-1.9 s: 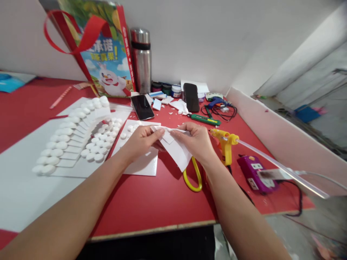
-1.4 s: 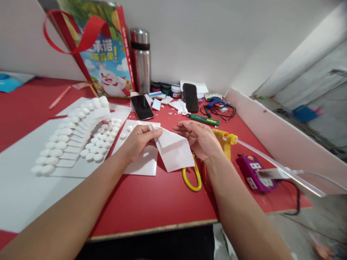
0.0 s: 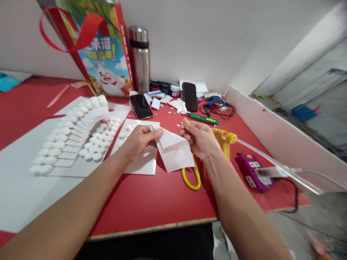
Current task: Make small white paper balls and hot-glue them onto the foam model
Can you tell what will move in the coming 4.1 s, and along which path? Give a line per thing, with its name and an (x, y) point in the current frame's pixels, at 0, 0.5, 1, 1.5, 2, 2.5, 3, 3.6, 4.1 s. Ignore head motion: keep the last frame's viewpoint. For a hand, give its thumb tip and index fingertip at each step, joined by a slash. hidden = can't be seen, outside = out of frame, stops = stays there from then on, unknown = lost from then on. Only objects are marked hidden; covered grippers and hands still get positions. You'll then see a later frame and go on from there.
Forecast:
left hand: (166, 132)/(166, 137) (166, 132)/(167, 138) (166, 131)/(166, 137) (161, 130)/(164, 121) (158, 128)/(160, 130) (151, 125)/(160, 133) (166, 130)/(164, 135) (167, 134)/(167, 135) (159, 133)/(164, 128)
right hand: (183, 119)/(184, 129) (180, 125)/(181, 126) (181, 124)/(179, 125) (172, 129)/(176, 135) (168, 136)/(176, 138) (167, 137)/(178, 139) (168, 137)/(178, 138) (168, 140)/(177, 136) (176, 137)/(174, 128)

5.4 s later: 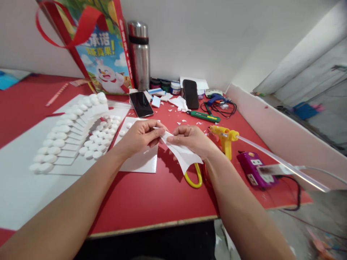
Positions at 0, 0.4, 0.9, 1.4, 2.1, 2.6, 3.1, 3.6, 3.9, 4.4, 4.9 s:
white tissue paper: (182, 152) (185, 159) (189, 159) (191, 159) (186, 159) (188, 160) (188, 162) (186, 161) (193, 156) (188, 155) (186, 160)
left hand: (168, 131)/(166, 135) (170, 133)/(172, 136) (171, 138)/(172, 135) (171, 134)/(177, 134) (170, 131)/(175, 134) (171, 131)/(175, 134) (176, 139)/(180, 140) (164, 121)/(160, 132) (173, 131)/(171, 134) (168, 130)/(170, 132) (171, 138)/(167, 138)
right hand: (164, 139)/(173, 141) (165, 136)/(170, 145) (167, 135)/(169, 143) (167, 136)/(167, 143) (166, 135)/(164, 143) (166, 136)/(165, 143) (166, 143)/(166, 144) (164, 140)/(167, 148) (169, 134)/(173, 142) (168, 129)/(165, 144) (166, 143)/(165, 149)

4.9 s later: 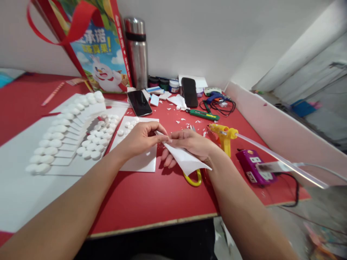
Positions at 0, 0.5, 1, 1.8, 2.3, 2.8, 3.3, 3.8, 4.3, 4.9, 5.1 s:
white tissue paper: (185, 158) (189, 157) (191, 156) (193, 159) (191, 158) (162, 139) (168, 136) (167, 135) (167, 132) (183, 153) (184, 155)
left hand: (170, 137)/(166, 137) (169, 137)/(166, 137) (172, 137)/(166, 138) (166, 139)/(162, 149) (168, 142)/(163, 148) (164, 133)/(164, 142) (168, 137)/(164, 144) (165, 131)/(165, 144) (165, 132)/(164, 139) (166, 134)/(163, 142) (165, 138)/(165, 140)
right hand: (165, 142)/(164, 148) (165, 139)/(168, 143) (168, 135)/(171, 144) (167, 140)/(170, 149) (171, 139)/(178, 144) (169, 137)/(170, 144) (173, 137)/(178, 145) (174, 134)/(178, 143) (169, 132)/(170, 139) (167, 130)/(171, 137) (168, 133)/(172, 136)

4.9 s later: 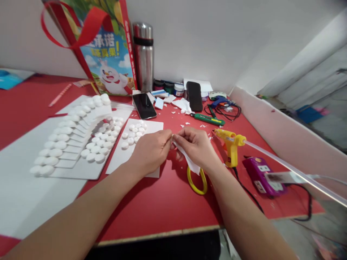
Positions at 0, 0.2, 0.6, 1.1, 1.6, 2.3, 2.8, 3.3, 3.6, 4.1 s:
white tissue paper: (189, 160) (189, 161) (189, 160) (190, 164) (183, 152) stops
left hand: (171, 139)/(167, 147) (169, 143)/(169, 145) (172, 137)/(170, 140) (174, 135)/(178, 138) (169, 131)/(173, 133) (170, 131)/(172, 132) (170, 132)/(171, 137) (172, 131)/(175, 130) (171, 132)/(174, 131) (175, 132)/(175, 131)
right hand: (173, 135)/(176, 143) (174, 138)/(178, 141) (173, 135)/(176, 141) (173, 134)/(173, 142) (176, 129)/(175, 137) (171, 134)/(175, 136) (170, 135)/(174, 135) (177, 129)/(173, 135) (175, 133)/(173, 135) (179, 134)/(171, 133)

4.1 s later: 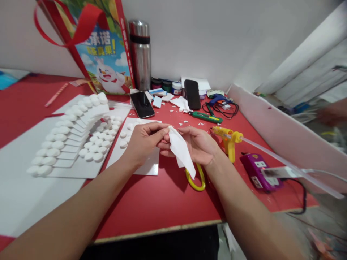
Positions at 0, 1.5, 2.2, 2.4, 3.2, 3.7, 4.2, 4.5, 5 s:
white tissue paper: (181, 152) (184, 160) (185, 160) (185, 161) (186, 152) (184, 151) (181, 153) (180, 153) (181, 149)
left hand: (173, 130)/(172, 129) (170, 135)/(174, 134) (173, 132)/(179, 134) (171, 132)/(178, 135) (168, 129)/(174, 131) (168, 130)/(174, 132) (169, 129)/(174, 130) (168, 132)/(177, 126) (171, 131)/(178, 130)
right hand: (176, 132)/(169, 131) (170, 132)/(173, 138) (172, 132)/(172, 135) (172, 131)/(173, 135) (174, 127)/(171, 131) (169, 133)/(172, 133) (172, 130)/(174, 136) stops

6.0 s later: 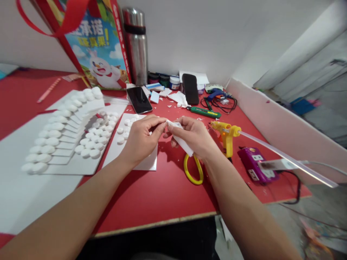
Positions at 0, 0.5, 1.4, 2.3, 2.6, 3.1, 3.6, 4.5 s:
left hand: (167, 124)/(171, 126) (165, 122)/(171, 122) (164, 123)/(170, 124) (170, 125)/(175, 121) (171, 126)/(177, 126) (167, 124)/(173, 126) (168, 124)/(173, 128) (172, 126)/(176, 128)
right hand: (167, 124)/(173, 129) (179, 109)/(171, 125) (167, 122)/(171, 127) (171, 122)/(175, 129) (169, 123)/(173, 130) (175, 113)/(173, 125) (168, 124)/(174, 128) (169, 123)/(175, 126)

